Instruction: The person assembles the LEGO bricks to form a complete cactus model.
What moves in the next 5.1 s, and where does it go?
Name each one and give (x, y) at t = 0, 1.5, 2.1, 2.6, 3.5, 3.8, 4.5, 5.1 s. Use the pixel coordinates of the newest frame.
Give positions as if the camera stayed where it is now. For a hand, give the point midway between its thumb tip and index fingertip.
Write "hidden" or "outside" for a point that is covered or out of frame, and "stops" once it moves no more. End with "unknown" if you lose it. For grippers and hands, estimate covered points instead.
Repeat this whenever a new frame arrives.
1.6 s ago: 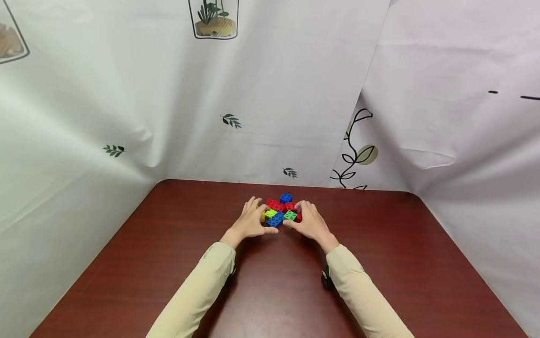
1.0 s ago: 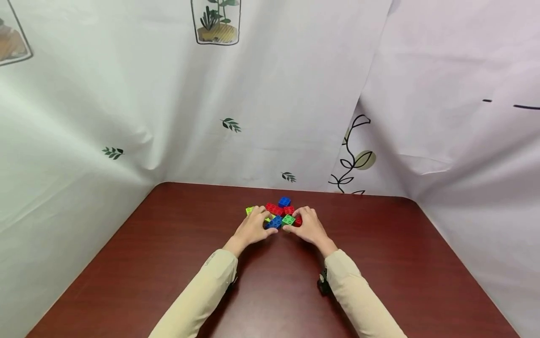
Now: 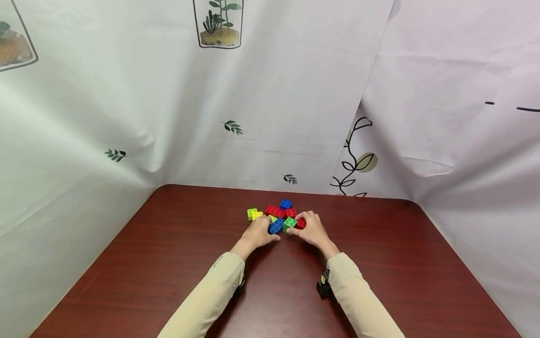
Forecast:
long blue brick: (276, 226) (267, 211) (264, 211) (266, 215) (280, 225) (283, 228) stops
green square brick: (289, 224) (287, 218) (280, 233) (279, 235) (277, 239) stops
left hand: (273, 233) (259, 215) (254, 215) (256, 217) (270, 226) (272, 228) stops
right hand: (288, 227) (285, 218) (278, 231) (276, 233) stops

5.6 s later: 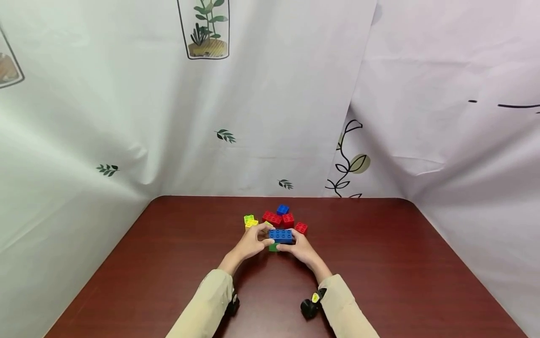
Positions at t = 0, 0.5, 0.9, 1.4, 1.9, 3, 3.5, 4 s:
left hand: (271, 237) (270, 237) (271, 238) (270, 236) (269, 236) (263, 244) (238, 237) (238, 226)

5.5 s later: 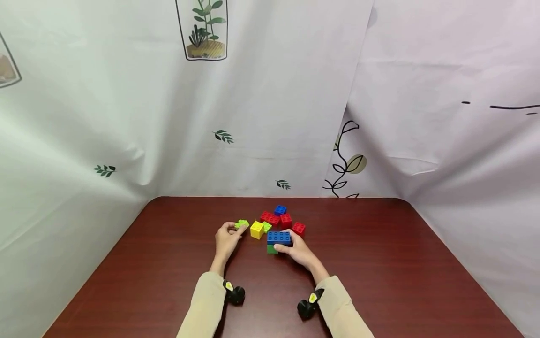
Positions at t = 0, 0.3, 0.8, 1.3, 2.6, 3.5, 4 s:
lime green square brick: (241, 224) (238, 225) (237, 224) (241, 226) (260, 225) (267, 229) (272, 230)
left hand: (237, 228) (232, 229) (231, 225) (237, 228) (260, 224) (267, 230) (273, 232)

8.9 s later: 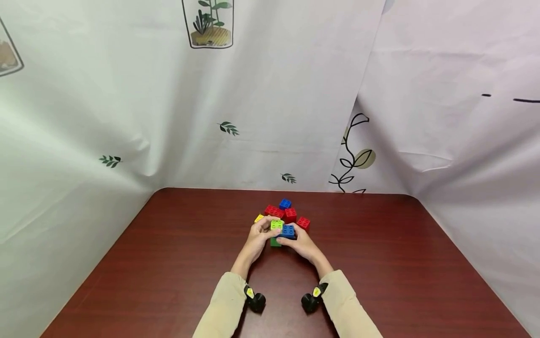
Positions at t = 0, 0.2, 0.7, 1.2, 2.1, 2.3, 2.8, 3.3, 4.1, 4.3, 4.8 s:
left hand: (276, 226) (276, 227) (276, 227) (276, 227) (257, 222) (260, 223) (261, 223) (254, 215) (257, 211) (258, 210) (260, 214)

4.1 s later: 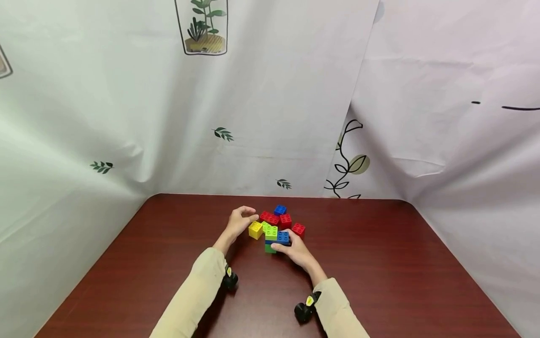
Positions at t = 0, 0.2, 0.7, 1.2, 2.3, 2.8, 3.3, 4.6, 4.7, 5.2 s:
long red brick: (269, 218) (269, 218) (269, 218) (269, 218) (269, 218) (269, 218) (269, 218) (268, 217) (268, 217) (263, 208)
left hand: (252, 217) (253, 215) (255, 220) (256, 229) (255, 224) (256, 217) (258, 216) (262, 219) (261, 218) (257, 208)

